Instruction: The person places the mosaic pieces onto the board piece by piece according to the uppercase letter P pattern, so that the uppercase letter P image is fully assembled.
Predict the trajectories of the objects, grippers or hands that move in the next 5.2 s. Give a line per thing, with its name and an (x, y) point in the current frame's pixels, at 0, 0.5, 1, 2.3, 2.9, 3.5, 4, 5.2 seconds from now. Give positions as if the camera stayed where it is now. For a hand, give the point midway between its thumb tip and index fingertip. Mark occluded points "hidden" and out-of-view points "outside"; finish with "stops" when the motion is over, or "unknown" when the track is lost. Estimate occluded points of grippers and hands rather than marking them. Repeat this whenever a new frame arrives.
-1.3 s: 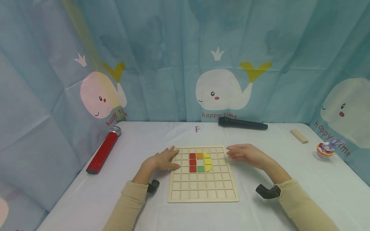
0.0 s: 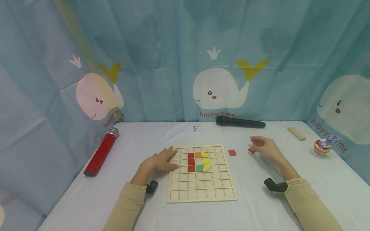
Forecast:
red square mosaic tile: (253, 150) (252, 149) (252, 149) (246, 141) (237, 145) (225, 153) (215, 159) (201, 172)
right hand: (248, 144) (248, 148) (248, 149) (244, 142) (234, 146) (222, 154) (212, 160) (197, 172)

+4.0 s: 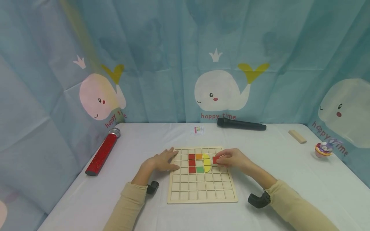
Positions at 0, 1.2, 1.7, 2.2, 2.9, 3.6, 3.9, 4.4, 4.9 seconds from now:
red square mosaic tile: (216, 160) (202, 173) (196, 176) (194, 176) stops
right hand: (213, 161) (197, 173) (191, 175) (189, 177) (189, 176) (191, 173) (199, 164) (214, 147) (221, 142)

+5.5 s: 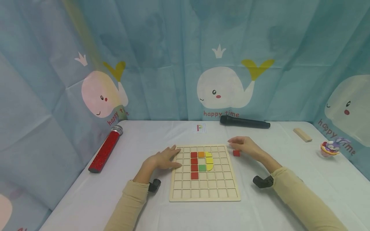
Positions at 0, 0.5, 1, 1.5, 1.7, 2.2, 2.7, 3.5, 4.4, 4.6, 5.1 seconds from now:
red square mosaic tile: (236, 153) (236, 153) (237, 152) (237, 148) (235, 149) (231, 152) (223, 160) (215, 170) (202, 180) (199, 182) (196, 184)
right hand: (227, 144) (230, 153) (231, 153) (234, 150) (232, 149) (228, 153) (220, 161) (211, 171) (198, 180) (195, 182) (192, 184)

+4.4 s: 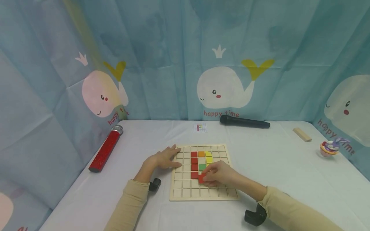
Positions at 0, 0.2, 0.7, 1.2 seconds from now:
red square mosaic tile: (202, 179) (199, 182) (196, 183) (195, 184)
right hand: (198, 179) (196, 181) (192, 184) (192, 184)

